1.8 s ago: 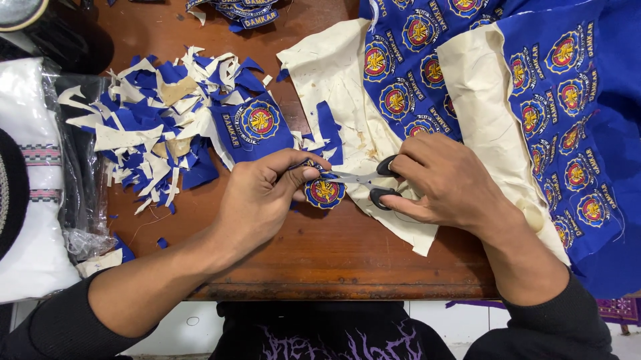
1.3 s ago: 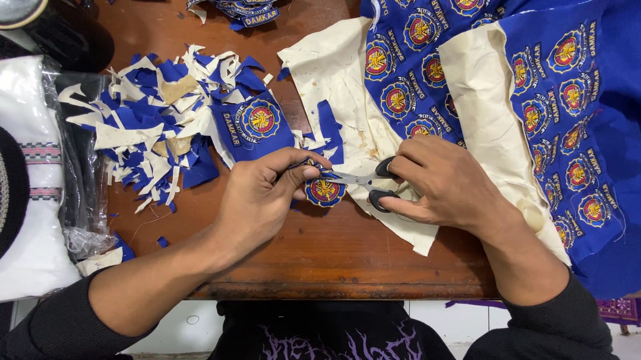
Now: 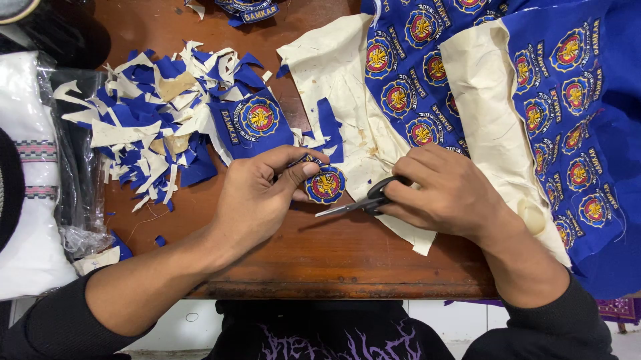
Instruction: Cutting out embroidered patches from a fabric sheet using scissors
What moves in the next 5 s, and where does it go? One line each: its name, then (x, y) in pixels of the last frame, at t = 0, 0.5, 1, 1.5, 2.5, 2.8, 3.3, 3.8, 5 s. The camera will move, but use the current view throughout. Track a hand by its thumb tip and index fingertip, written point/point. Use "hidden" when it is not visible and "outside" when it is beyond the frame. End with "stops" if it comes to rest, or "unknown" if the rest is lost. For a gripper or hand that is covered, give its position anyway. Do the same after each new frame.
black-handled scissors: (365, 203) (369, 178) (370, 177) (369, 176) (369, 176) (369, 187) (368, 188) (367, 177) (366, 172)
embroidered DAMKAR patch: (324, 182) (325, 176) (330, 175) (328, 171) (328, 173) (328, 165) (322, 160) (332, 165) (336, 154)
left hand: (314, 163)/(327, 161) (316, 162)/(329, 153) (326, 178)/(331, 151) (325, 179)/(329, 146) (325, 179)/(331, 151) (309, 180)/(331, 143) (313, 167)/(323, 136) (324, 181)/(334, 138) (321, 179)/(328, 134)
right hand: (372, 201)/(402, 193) (375, 191)/(415, 181) (376, 190)/(414, 180) (375, 191)/(412, 179) (374, 191)/(415, 182) (376, 201)/(410, 187) (374, 202)/(410, 191) (370, 189)/(410, 182) (371, 183)/(412, 183)

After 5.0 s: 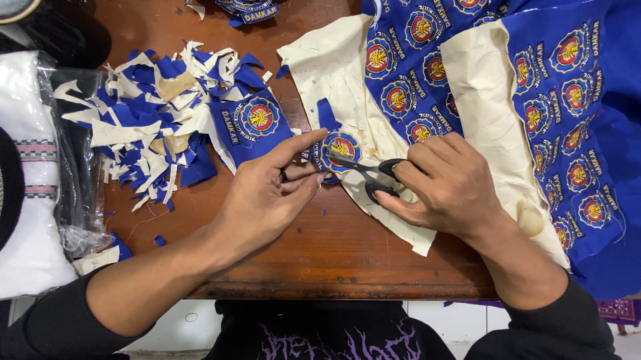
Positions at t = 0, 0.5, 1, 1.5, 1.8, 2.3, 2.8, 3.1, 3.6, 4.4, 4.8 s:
black-handled scissors: (366, 172) (369, 169) (386, 160) (370, 182) (379, 179) (381, 194) stops
embroidered DAMKAR patch: (335, 154) (328, 162) (323, 162) (314, 172) (315, 170) (320, 176) stops
left hand: (321, 179)/(328, 133) (319, 161)/(322, 145) (319, 164)/(297, 103) (319, 164)/(321, 146) (321, 168)/(325, 142) (322, 178)/(322, 145) (323, 181)/(325, 148) stops
right hand: (370, 183)/(412, 183) (373, 182)/(417, 182) (383, 172)/(418, 172) (377, 202)/(409, 194) (379, 203)/(419, 202) (384, 222)/(405, 219) (382, 224)/(405, 222) (382, 223)/(397, 223) (380, 223)/(387, 221) (380, 224)/(395, 220) (379, 221)/(388, 223)

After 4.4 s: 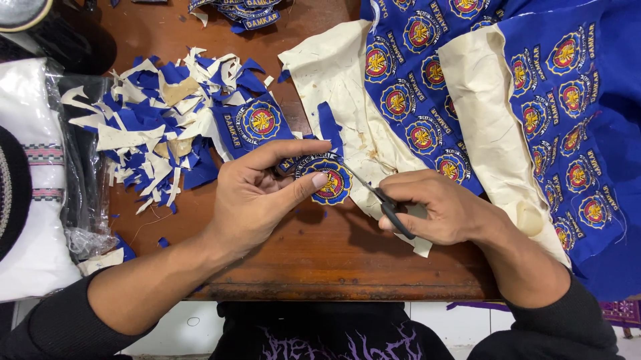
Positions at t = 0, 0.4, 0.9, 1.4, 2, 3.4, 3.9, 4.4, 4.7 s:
embroidered DAMKAR patch: (324, 179) (325, 179) (322, 176) (324, 178) (323, 177) (306, 180) stops
left hand: (324, 180)/(324, 149) (326, 182)/(327, 149) (323, 177)/(323, 148) (326, 182)/(327, 149) (325, 179)/(325, 148) (315, 168)/(301, 149) (317, 171)/(308, 151) stops
right hand: (379, 224)/(395, 221) (379, 222)/(388, 224) (380, 212)/(401, 217) (380, 219)/(388, 221) (381, 217)/(395, 219) (388, 225)/(416, 218) (388, 226)/(415, 218) (386, 228)/(409, 220) (390, 225)/(390, 229)

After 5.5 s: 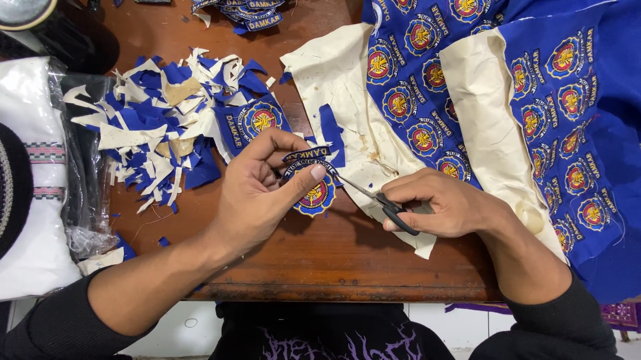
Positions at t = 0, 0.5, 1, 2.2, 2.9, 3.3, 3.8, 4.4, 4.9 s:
right hand: (385, 226)/(408, 221) (384, 227)/(409, 222) (385, 228)/(407, 222) (383, 228)/(406, 222) (387, 231)/(387, 235) (385, 233)/(393, 230) (386, 223)/(390, 227) (387, 222)/(393, 226) (387, 221)/(387, 228)

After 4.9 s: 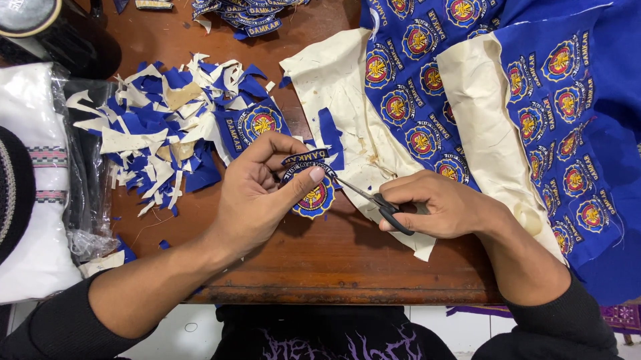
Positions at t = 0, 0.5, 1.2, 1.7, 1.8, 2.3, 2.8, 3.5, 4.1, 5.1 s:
right hand: (385, 223)/(386, 230) (389, 222)/(386, 229) (386, 233)/(403, 226) (383, 232)/(400, 226) (383, 232)/(401, 226) (384, 231)/(393, 229) (386, 231)/(397, 229) (387, 226)/(386, 233) (385, 232)/(394, 230) (385, 231)/(392, 231)

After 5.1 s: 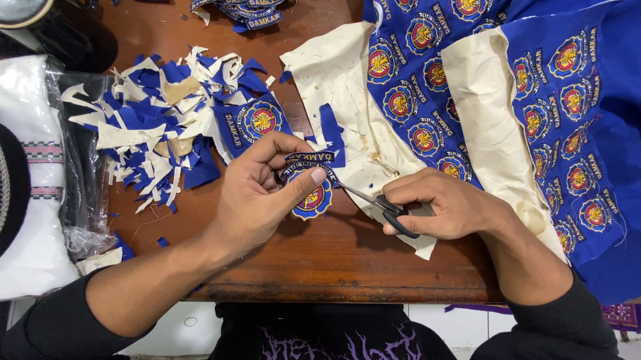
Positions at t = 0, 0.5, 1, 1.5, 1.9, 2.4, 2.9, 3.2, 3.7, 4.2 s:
right hand: (387, 230)/(393, 230) (389, 229)/(394, 231) (387, 230)/(397, 230) (388, 226)/(386, 234) (387, 229)/(397, 229) (386, 230)/(404, 224) (384, 229)/(408, 222) (385, 230)/(404, 226) (386, 228)/(402, 225) (387, 233)/(399, 231)

